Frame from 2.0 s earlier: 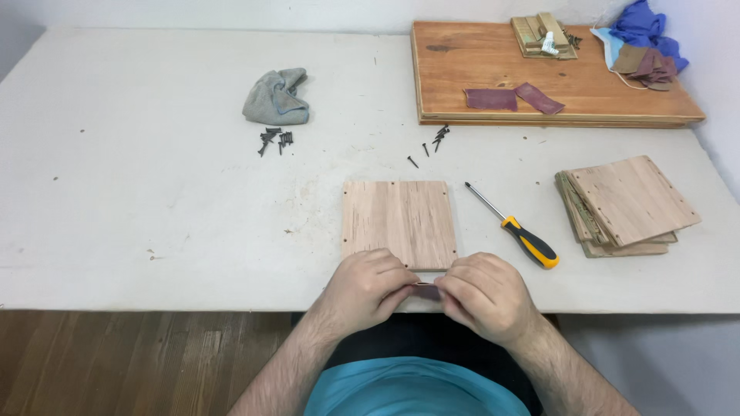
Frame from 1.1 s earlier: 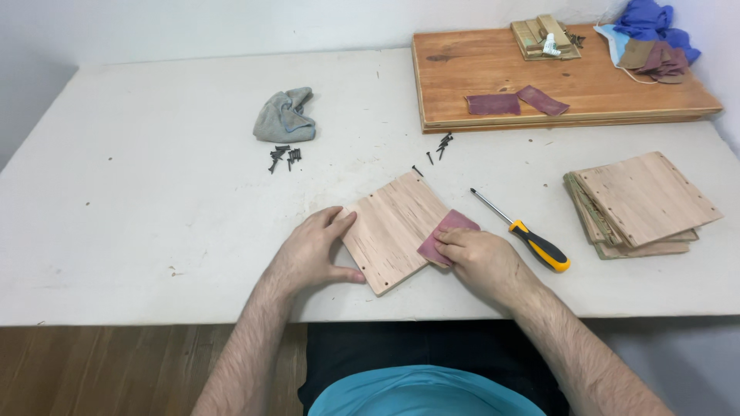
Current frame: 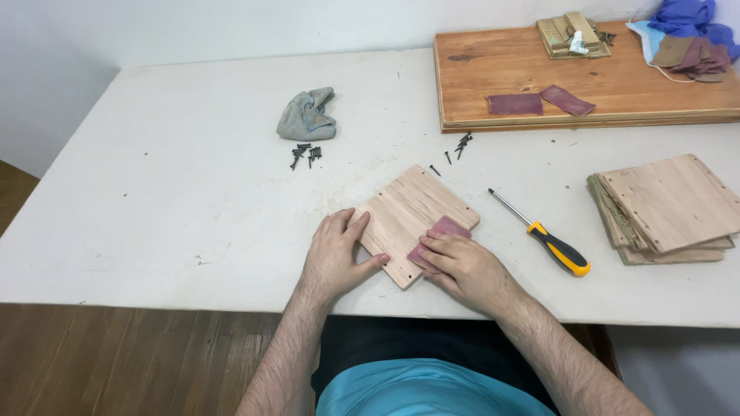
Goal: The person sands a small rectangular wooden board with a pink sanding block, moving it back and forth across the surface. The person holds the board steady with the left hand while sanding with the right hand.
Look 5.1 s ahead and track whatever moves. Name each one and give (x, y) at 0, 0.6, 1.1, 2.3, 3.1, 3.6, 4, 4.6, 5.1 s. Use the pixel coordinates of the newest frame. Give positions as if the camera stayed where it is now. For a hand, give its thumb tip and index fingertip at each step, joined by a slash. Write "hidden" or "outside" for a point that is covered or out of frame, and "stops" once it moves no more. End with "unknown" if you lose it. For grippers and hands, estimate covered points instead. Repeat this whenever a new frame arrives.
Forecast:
pink folded sandpaper: (439, 245) (464, 233) (452, 238) (429, 263) (432, 265) (440, 260) (445, 246) (473, 236) (480, 234)
right hand: (419, 277)/(416, 254) (433, 260)/(431, 241) (424, 271)/(420, 251) (415, 289)/(409, 269) (426, 283)/(419, 263) (431, 278)/(425, 259) (425, 270)/(418, 253) (441, 265)/(435, 247) (446, 262)/(440, 242)

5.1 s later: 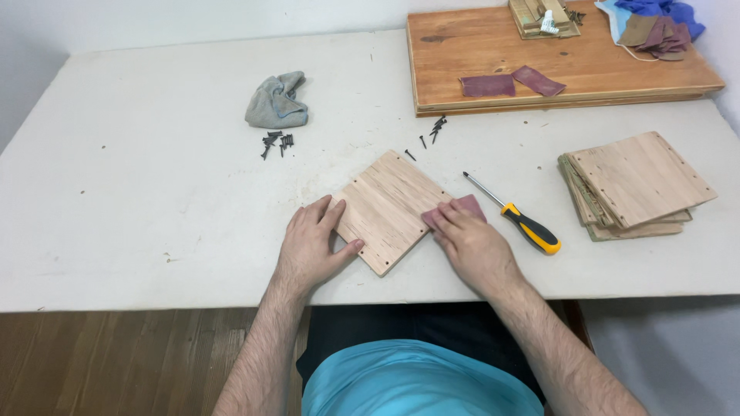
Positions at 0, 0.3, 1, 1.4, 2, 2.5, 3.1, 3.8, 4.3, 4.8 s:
pink folded sandpaper: (454, 218) (455, 223) (419, 247) (437, 228) (432, 216) (424, 198) (367, 186) (384, 171) (375, 175) (350, 203)
left hand: (365, 241)/(341, 205) (366, 240)/(341, 206) (363, 239)/(340, 204) (365, 241)/(341, 206) (364, 240)/(340, 204) (364, 242)/(339, 206) (370, 297)/(385, 254) (364, 295)/(385, 257) stops
right hand: (422, 247)/(416, 228) (425, 246)/(418, 228) (409, 268)/(398, 250) (412, 258)/(405, 240) (408, 242)/(397, 224) (398, 224)/(389, 209) (350, 203)/(343, 189) (350, 194)/(347, 183) (343, 201)/(339, 190) (334, 229)/(325, 217)

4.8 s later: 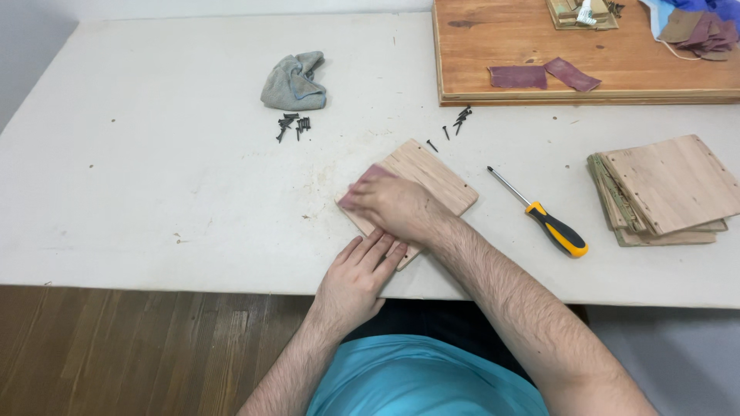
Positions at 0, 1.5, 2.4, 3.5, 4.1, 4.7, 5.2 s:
pink folded sandpaper: (368, 191) (364, 193) (366, 189) (361, 189) (415, 155) (359, 184) (350, 196)
right hand: (350, 217)/(341, 205) (353, 209)/(346, 194) (351, 208)/(343, 196) (346, 208)/(337, 200) (382, 169)/(382, 156) (344, 194)/(342, 186) (337, 208)/(333, 201)

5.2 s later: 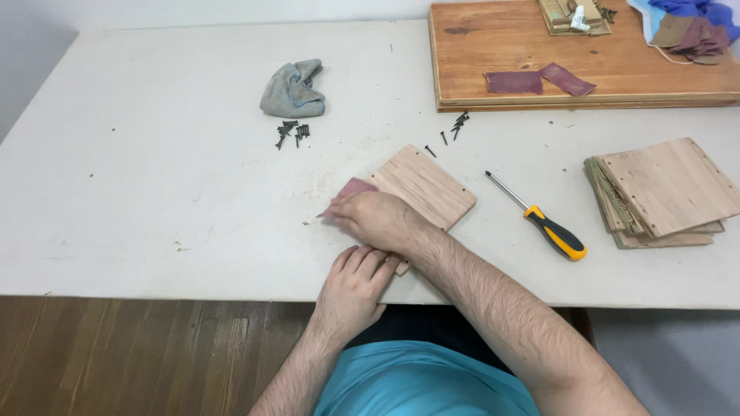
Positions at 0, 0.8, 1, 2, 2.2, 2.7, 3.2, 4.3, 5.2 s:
pink folded sandpaper: (350, 202) (406, 164) (354, 200) (364, 203) (414, 167) (405, 170) (397, 170) (406, 163) (406, 164)
right hand: (338, 214)/(333, 207) (377, 177)/(375, 167) (339, 215)/(334, 203) (352, 221)/(345, 210) (389, 178)/(384, 171) (381, 185)/(379, 175) (374, 186)/(370, 176) (375, 177)/(375, 168) (379, 178)/(377, 170)

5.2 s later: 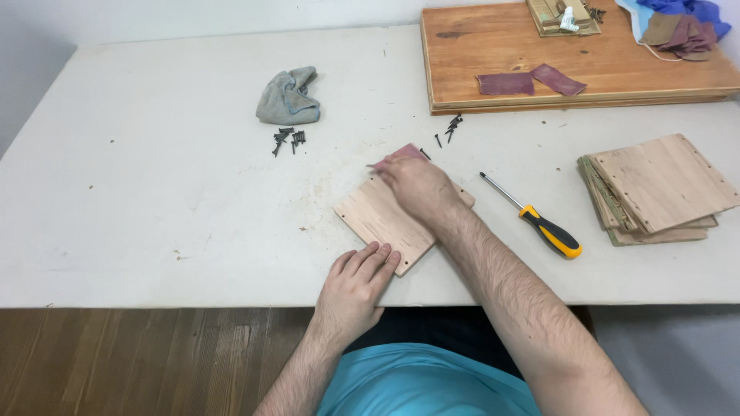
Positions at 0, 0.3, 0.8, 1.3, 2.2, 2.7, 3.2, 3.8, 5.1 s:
pink folded sandpaper: (401, 166) (360, 198) (421, 174) (385, 197) (381, 182) (388, 182) (368, 200) (377, 203) (403, 223)
left hand: (379, 293)/(397, 260) (379, 292)/(398, 258) (378, 293)/(397, 257) (378, 290)/(397, 256) (378, 291)/(397, 257) (379, 292)/(398, 257) (377, 293)/(396, 263) (382, 292)/(395, 264) (375, 193)/(353, 191)
right hand: (375, 181)/(373, 174) (355, 214)/(346, 207) (392, 199)/(390, 190) (375, 213)/(365, 202) (370, 196)/(362, 187) (377, 205)/(371, 192) (355, 222)/(349, 212) (366, 227)/(356, 217) (399, 244)/(391, 225)

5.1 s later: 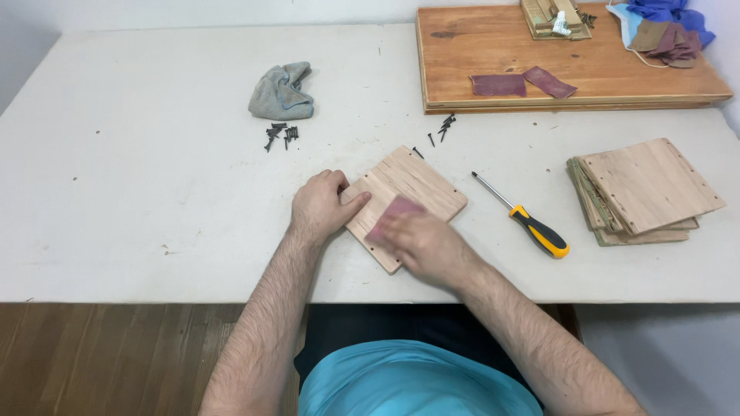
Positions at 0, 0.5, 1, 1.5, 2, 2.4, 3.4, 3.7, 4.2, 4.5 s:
pink folded sandpaper: (395, 223) (441, 209) (424, 230) (414, 249) (449, 217) (415, 247) (423, 239) (414, 245) (426, 232) (440, 229)
right hand: (392, 244)/(383, 225) (410, 239)/(405, 223) (419, 253)/(409, 235) (416, 260)/(409, 246) (427, 241)/(421, 227) (416, 255)/(409, 242) (416, 260)/(410, 245) (409, 267)/(402, 252) (414, 254)/(408, 241) (421, 254)/(415, 241)

